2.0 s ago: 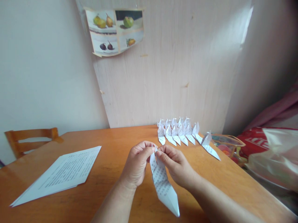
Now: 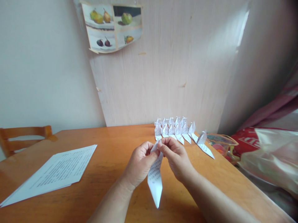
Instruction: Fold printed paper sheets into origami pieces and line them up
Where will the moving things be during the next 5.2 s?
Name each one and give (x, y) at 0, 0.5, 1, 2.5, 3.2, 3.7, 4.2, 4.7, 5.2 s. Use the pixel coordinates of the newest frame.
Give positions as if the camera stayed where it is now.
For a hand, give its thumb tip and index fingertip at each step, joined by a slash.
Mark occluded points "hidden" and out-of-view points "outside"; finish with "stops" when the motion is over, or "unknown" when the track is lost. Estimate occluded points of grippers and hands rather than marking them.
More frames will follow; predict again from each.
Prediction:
printed paper origami crane: (155, 171) (153, 172) (153, 173) (156, 146) (155, 168) (152, 171) (150, 172) (148, 179) (147, 180)
left hand: (161, 149)/(159, 154) (161, 149)/(161, 156) (163, 151)/(161, 158) (147, 141)/(148, 140) (158, 148)/(156, 155) (160, 148)/(159, 152) (159, 148)/(159, 152) (160, 148)/(158, 154) (158, 148)/(156, 154)
right hand: (160, 145)/(160, 147) (162, 143)/(161, 149) (162, 143)/(163, 150) (162, 143)/(163, 141) (161, 143)/(162, 144) (160, 147)/(161, 147) (160, 146)/(161, 149) (160, 146)/(162, 149) (159, 147)/(159, 150)

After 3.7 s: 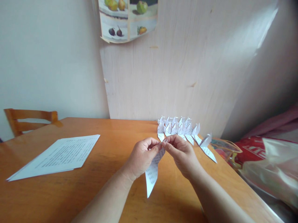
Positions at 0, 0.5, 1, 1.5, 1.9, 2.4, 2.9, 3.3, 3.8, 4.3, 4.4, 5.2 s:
printed paper origami crane: (154, 166) (152, 167) (150, 173) (148, 174) (150, 177) (148, 178) (151, 167) (152, 164) (154, 167) (156, 164) stops
left hand: (164, 144)/(162, 149) (163, 145)/(163, 149) (164, 145)/(162, 150) (162, 144)/(160, 150) (159, 145)/(160, 149) (161, 146)/(161, 149) (162, 143)/(160, 150) (160, 142)/(160, 147) (165, 145)/(164, 150) (161, 147)/(161, 142) stops
right hand: (164, 143)/(165, 144) (164, 143)/(165, 145) (164, 143)/(166, 146) (164, 144)/(163, 146) (164, 144)/(165, 145) (165, 143)/(165, 147) (168, 140)/(166, 146) (169, 140)/(166, 146) (164, 143)/(165, 147) (171, 138)/(166, 142) (170, 139)/(166, 142) (167, 143)/(167, 146)

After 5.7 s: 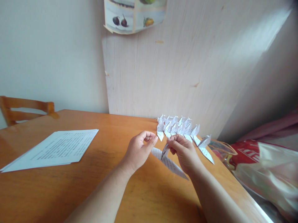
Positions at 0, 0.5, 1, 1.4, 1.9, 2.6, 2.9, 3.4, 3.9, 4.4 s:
printed paper origami crane: (166, 159) (161, 161) (160, 164) (159, 164) (161, 165) (158, 166) (159, 167) (160, 168) (160, 168) (157, 170)
left hand: (158, 139)/(156, 138) (162, 146)/(161, 148) (163, 147)/(162, 148) (163, 146)/(162, 149) (165, 148)/(163, 150) (165, 147)/(159, 147) (166, 147)/(159, 147) (164, 150)/(161, 148) stops
right hand: (169, 140)/(171, 144) (174, 137)/(173, 138) (163, 144)/(165, 144) (165, 143)/(166, 146) (169, 139)/(167, 143) (164, 145)/(167, 147) (163, 145)/(166, 147) (164, 146)/(167, 147) (163, 146)/(166, 147) (167, 144)/(166, 147)

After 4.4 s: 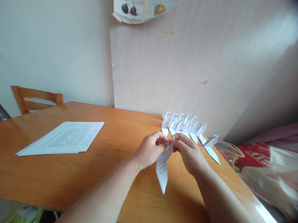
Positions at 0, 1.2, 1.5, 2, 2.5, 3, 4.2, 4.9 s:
printed paper origami crane: (162, 165) (162, 166) (161, 166) (160, 167) (157, 171) (157, 171) (162, 161) (161, 159)

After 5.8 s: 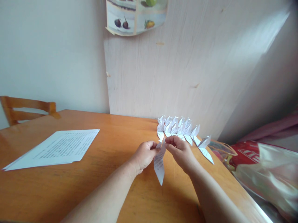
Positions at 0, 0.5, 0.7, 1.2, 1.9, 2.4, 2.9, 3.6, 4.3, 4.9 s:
printed paper origami crane: (159, 161) (160, 162) (159, 161) (159, 163) (159, 163) (158, 163) (161, 162) (159, 163) (158, 165) (159, 168)
right hand: (166, 145)/(165, 143) (164, 148)/(166, 150) (163, 149)/(165, 151) (163, 150)/(165, 152) (163, 152)/(165, 152) (164, 152)/(166, 153) (164, 150)/(165, 151) (164, 150)/(166, 152) (167, 145)/(166, 144) (165, 149)/(162, 148)

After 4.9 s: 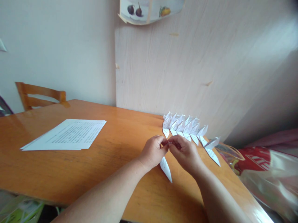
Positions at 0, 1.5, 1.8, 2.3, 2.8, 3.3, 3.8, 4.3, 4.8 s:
printed paper origami crane: (164, 164) (164, 163) (165, 163) (163, 164) (164, 162) (164, 162) (161, 163) (161, 164) (164, 156)
left hand: (169, 146)/(169, 147) (169, 145)/(169, 149) (169, 144)/(168, 148) (167, 145)/(167, 149) (166, 143)/(167, 147) (166, 142)/(169, 144) (168, 141)/(168, 144) stops
right hand: (172, 146)/(168, 144) (175, 143)/(172, 141) (174, 145)/(169, 142) (171, 143)/(171, 144) (172, 143)/(170, 143) (172, 142)/(170, 143) (173, 143)/(169, 140) (171, 145)/(166, 140) (175, 142)/(173, 136)

